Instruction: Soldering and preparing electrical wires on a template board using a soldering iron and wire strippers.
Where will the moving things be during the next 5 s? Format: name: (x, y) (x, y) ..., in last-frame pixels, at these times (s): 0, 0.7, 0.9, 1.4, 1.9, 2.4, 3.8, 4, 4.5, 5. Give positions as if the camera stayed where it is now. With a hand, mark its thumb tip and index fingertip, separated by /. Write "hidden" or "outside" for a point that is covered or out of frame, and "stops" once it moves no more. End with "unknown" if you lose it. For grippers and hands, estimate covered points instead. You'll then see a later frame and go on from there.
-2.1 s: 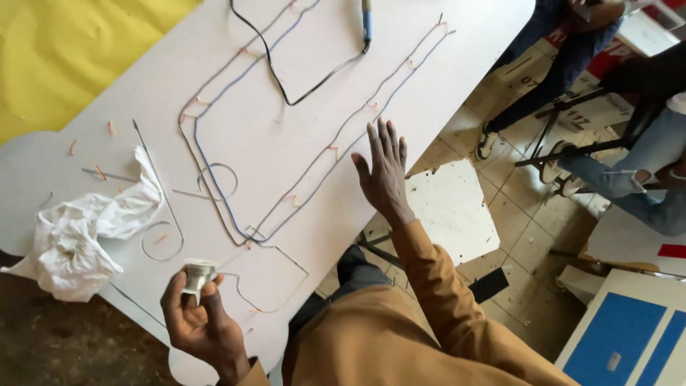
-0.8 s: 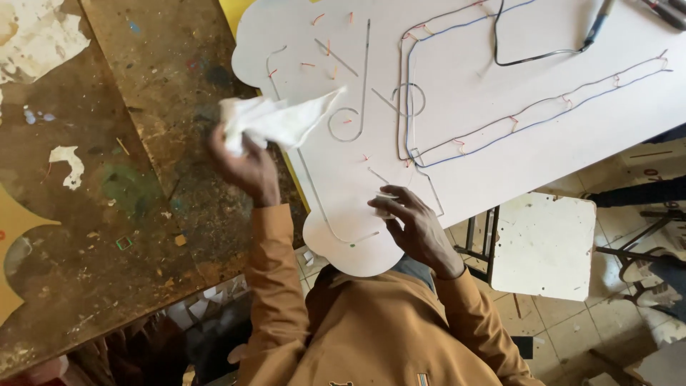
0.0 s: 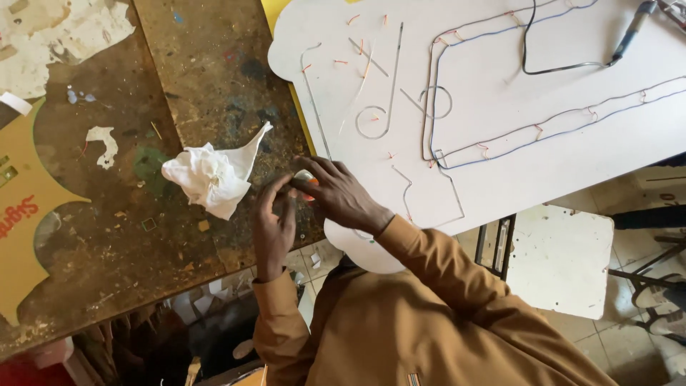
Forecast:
orange solder wire spool: (305, 184) (261, 179) stops
left hand: (297, 191)/(291, 176) (282, 175)/(260, 161) (296, 115)/(299, 95) (315, 140)/(319, 125) (329, 184)/(331, 182) (389, 246)/(396, 220) (534, 260)/(528, 251) (558, 242)/(556, 239) (561, 157)/(560, 156) (570, 129)/(569, 128)
right hand: (315, 200)/(296, 185) (352, 200)/(347, 185) (346, 198)/(340, 179) (345, 200)/(340, 179) (367, 183)/(356, 170) (427, 196)/(418, 183) (562, 260)/(553, 258) (569, 243)/(558, 241) (574, 170)/(564, 169) (584, 128)/(574, 128)

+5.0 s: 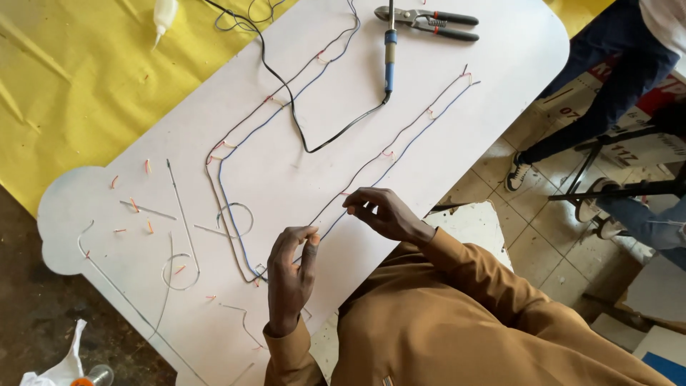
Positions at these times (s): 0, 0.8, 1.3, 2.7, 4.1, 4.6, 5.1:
blue soldering iron: (390, 49) (390, 49) (390, 49) (383, 47) (371, 78) (350, 108) (353, 108)
black-handled snips with orange bands: (422, 20) (422, 20) hidden (425, 7) (409, 37) (385, 62) (375, 76)
white square stool with black frame: (467, 241) (498, 253) (486, 258) stops
left hand: (312, 239)/(317, 232) (423, 150)/(423, 147) (439, 177)/(439, 178) (409, 44)/(389, 27) (399, 65)/(388, 58) (377, 95)/(365, 87) (385, 77)/(365, 64)
right hand: (350, 206)/(344, 206) (445, 226)/(448, 227) (471, 203)/(473, 196) (477, 15)/(472, 10) (466, 35)/(457, 8) (440, 52)/(430, 40) (451, 46)/(440, 40)

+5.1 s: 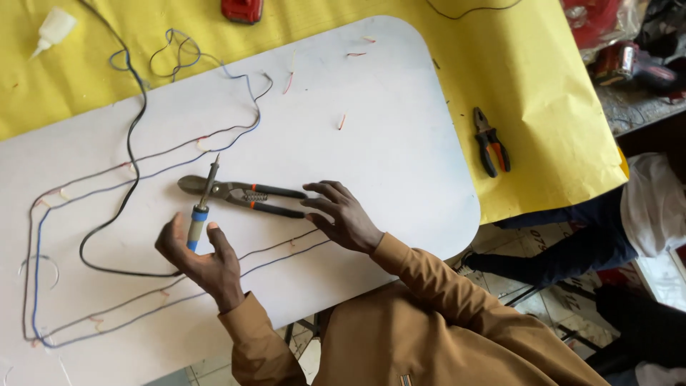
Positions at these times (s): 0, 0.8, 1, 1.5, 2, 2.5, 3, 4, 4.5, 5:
loose blue wire piece: (171, 56) (171, 56) (171, 56) (171, 56) (151, 61) outside (456, 162) (475, 135) (474, 143) (466, 151)
loose black wire piece: (166, 62) (166, 62) (166, 62) (166, 62) (182, 57) outside (490, 189) (442, 151) (454, 170) (456, 133)
left hand: (210, 225)/(177, 213) (482, 41)/outside (411, 79)/(403, 59) (261, 182)/(257, 172) (176, 59)/(185, 46) outside (472, 152)/(473, 145) (428, 155)/(424, 140) (471, 161)/(470, 151) (455, 157)/(455, 154)
right hand: (306, 215)/(299, 203) (484, 122)/(476, 122) (467, 117)/(459, 115) (321, 213)/(307, 209) (215, 115)/(207, 105) (359, 120)/(353, 116) (509, 168)/(497, 127) (477, 138)/(463, 139) (480, 150)/(459, 148) (478, 143)/(463, 145)

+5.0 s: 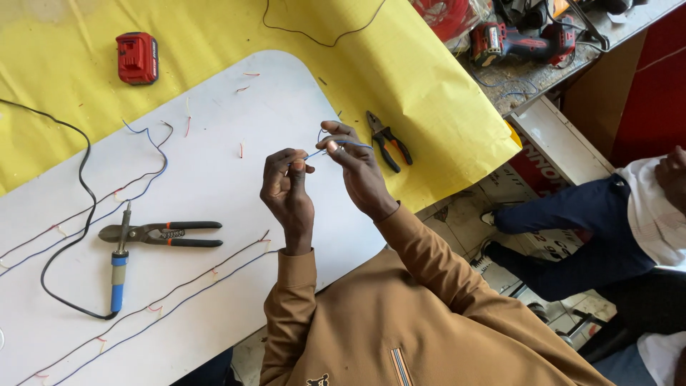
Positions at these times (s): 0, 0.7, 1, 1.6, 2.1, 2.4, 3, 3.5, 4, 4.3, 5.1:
blue soldering iron: (119, 266) (119, 266) (119, 266) (119, 266) (119, 266) (119, 266) (78, 262) (372, 79) (324, 111) (320, 117) (308, 111)
loose blue wire piece: (319, 151) (213, 144) (206, 190) (311, 209) (334, 260) (172, 305) (144, 315) (219, 241) (231, 216) (250, 211) (254, 203)
loose black wire piece: (330, 137) (345, 116) stops
left hand: (298, 159)/(304, 157) (160, 204)/(164, 203) (258, 179)/(258, 177) (318, 212)/(323, 211) (314, 258)/(317, 254) (153, 317)/(156, 316) (96, 341)/(101, 336) (179, 241)/(184, 241) (213, 169)/(213, 166) (231, 173)/(231, 173) (232, 169)/(233, 170)
right hand: (329, 143)/(320, 147) (341, 131)/(338, 121) (331, 146)/(323, 136) (321, 215)/(318, 215) (332, 236)/(331, 239) (194, 289)/(184, 286) (62, 279)/(66, 274) (363, 62)/(369, 67) (320, 95)/(325, 96) (322, 99)/(323, 108) (310, 90)/(315, 99)

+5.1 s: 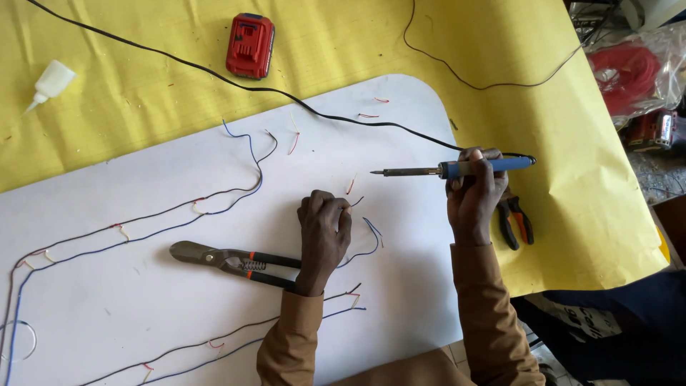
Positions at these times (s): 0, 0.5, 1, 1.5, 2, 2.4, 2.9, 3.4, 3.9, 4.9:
blue soldering iron: (459, 168) (452, 178) (453, 192) (460, 174) (454, 196) (440, 208) (429, 213) stops
loose blue wire piece: (360, 253) (364, 252) (364, 251) (291, 269) (290, 225) stops
left hand: (347, 211)/(348, 212) (347, 211)/(350, 214) (346, 213)/(349, 216) (269, 237)/(285, 231) (348, 215)/(347, 217) stops
right hand: (477, 150)/(477, 160) (469, 165)/(469, 171) (470, 176)/(470, 183) (477, 162)/(477, 174) (471, 179)/(472, 189) (455, 192)/(456, 200) (443, 198)/(445, 204) (437, 201)/(441, 206) (435, 202)/(438, 208) (441, 204)/(444, 210)

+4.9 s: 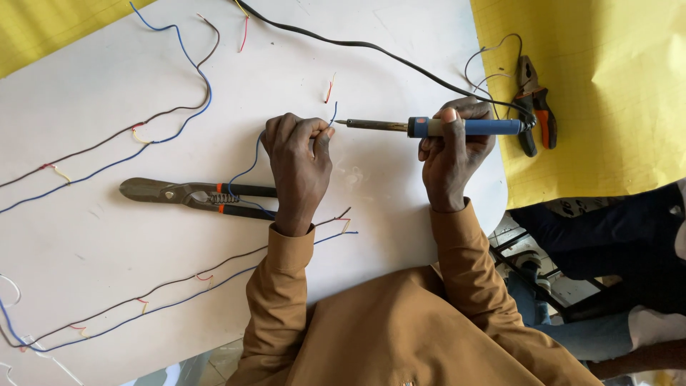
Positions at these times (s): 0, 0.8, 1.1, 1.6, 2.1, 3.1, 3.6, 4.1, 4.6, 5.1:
blue soldering iron: (431, 128) (429, 126) (428, 125) (427, 125) (421, 125) (418, 116) (227, 147) (196, 156) stops
loose blue wire piece: (257, 155) (256, 155) (256, 155) (257, 156) (255, 157) (153, 287) (197, 292) (258, 284) (310, 266) (326, 253)
left hand: (328, 129)/(327, 131) (329, 126)/(327, 129) (329, 125)/(327, 128) (325, 124)/(324, 127) (314, 124)/(317, 130) outside (163, 282)/(167, 279) (209, 257)/(210, 254) (289, 237)/(300, 239) (337, 230)/(339, 223)
right hand: (450, 109)/(454, 117) (448, 107)/(449, 116) (450, 107)/(451, 116) (449, 108)/(449, 116) (443, 110)/(443, 119) (441, 102)/(433, 116) (202, 144)/(216, 125) (209, 168)/(225, 139) (304, 221)/(296, 230) (354, 218)/(346, 227)

